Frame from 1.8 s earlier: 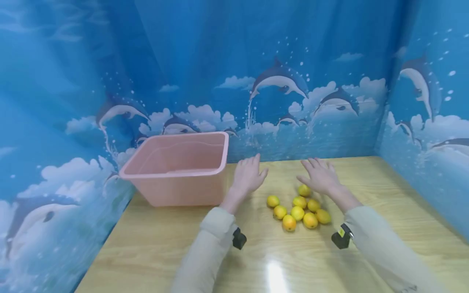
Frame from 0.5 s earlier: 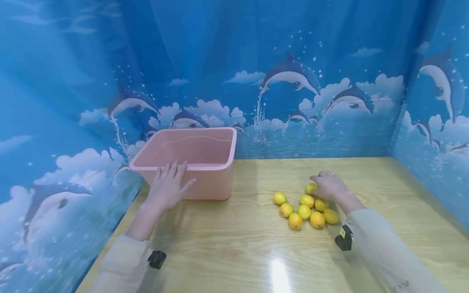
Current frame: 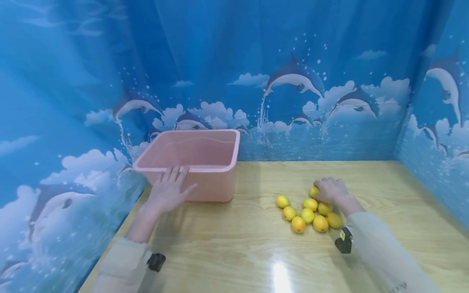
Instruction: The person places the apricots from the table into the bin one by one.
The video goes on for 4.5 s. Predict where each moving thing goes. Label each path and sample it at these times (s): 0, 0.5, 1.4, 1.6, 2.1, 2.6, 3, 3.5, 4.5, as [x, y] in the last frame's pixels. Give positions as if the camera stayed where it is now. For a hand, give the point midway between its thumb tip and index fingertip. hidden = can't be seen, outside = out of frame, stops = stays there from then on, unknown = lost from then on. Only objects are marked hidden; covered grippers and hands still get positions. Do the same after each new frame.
yellow apricot: [314, 192] [317, 186] [292, 161] [283, 157] [258, 150] [239, 151] [224, 155] hidden hidden
right hand: [314, 191] [315, 186] [291, 163] [282, 159] [256, 151] [236, 153] [222, 157] [225, 155] [272, 186]

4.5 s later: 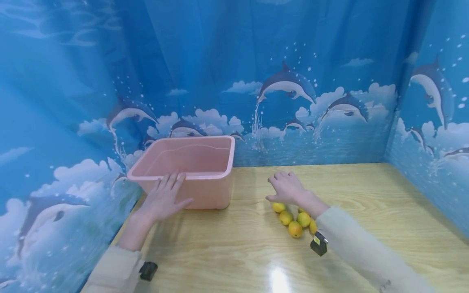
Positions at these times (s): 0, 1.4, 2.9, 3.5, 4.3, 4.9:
yellow apricot: [278, 207] [273, 201] [243, 160] [221, 162] hidden hidden
right hand: [267, 190] [271, 201] [242, 163] [219, 165] [212, 169] [223, 171]

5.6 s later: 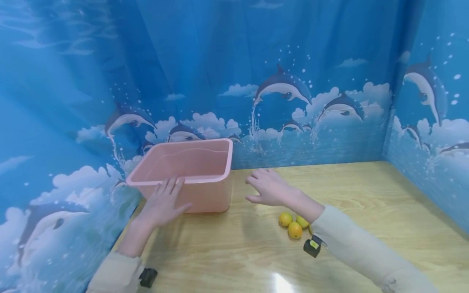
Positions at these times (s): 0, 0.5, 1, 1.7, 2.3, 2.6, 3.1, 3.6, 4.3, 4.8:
yellow apricot: [285, 219] [285, 219] [285, 219] [285, 218] [284, 217] [283, 216] [279, 209] [276, 200] [263, 184] [254, 174]
right hand: [245, 191] [268, 202] [278, 210] [285, 219] [284, 220] [282, 219] [278, 211] [275, 203] [263, 188] [254, 178]

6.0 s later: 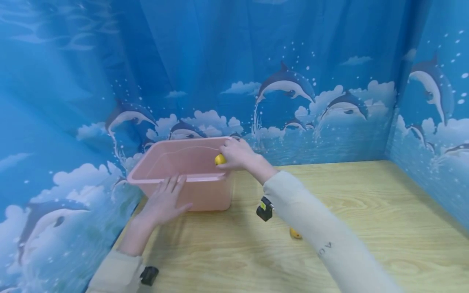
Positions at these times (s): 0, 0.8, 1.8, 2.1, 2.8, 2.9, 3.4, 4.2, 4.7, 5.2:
yellow apricot: [221, 160] hidden [180, 177] stops
yellow apricot: [308, 208] [308, 208] [308, 208] [308, 208] [308, 208] [308, 208] [308, 208] [306, 206] [306, 204] [307, 196]
right hand: [220, 163] [216, 163] [255, 181] [273, 185] [301, 195] [304, 197] [309, 205] [306, 207] [306, 207] [307, 199]

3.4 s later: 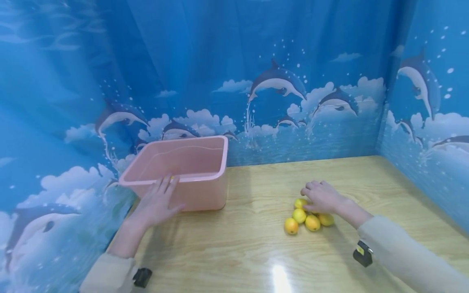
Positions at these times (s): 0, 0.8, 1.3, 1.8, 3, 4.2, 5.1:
yellow apricot: [301, 204] [299, 203] [299, 202] [300, 193] [272, 171] [231, 160] [208, 165]
right hand: [302, 202] [299, 204] [299, 204] [300, 196] [274, 175] [231, 163] [209, 168]

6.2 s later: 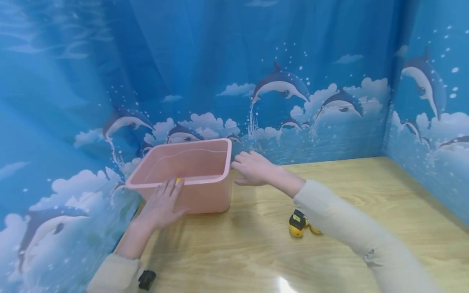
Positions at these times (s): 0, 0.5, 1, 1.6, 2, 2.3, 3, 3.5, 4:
yellow apricot: [304, 218] [304, 218] [304, 218] [304, 218] [304, 218] [304, 217] [303, 215] [300, 209] [288, 203]
right hand: [232, 176] [268, 186] [288, 196] [300, 210] [303, 216] [304, 218] [301, 217] [298, 210] [285, 205]

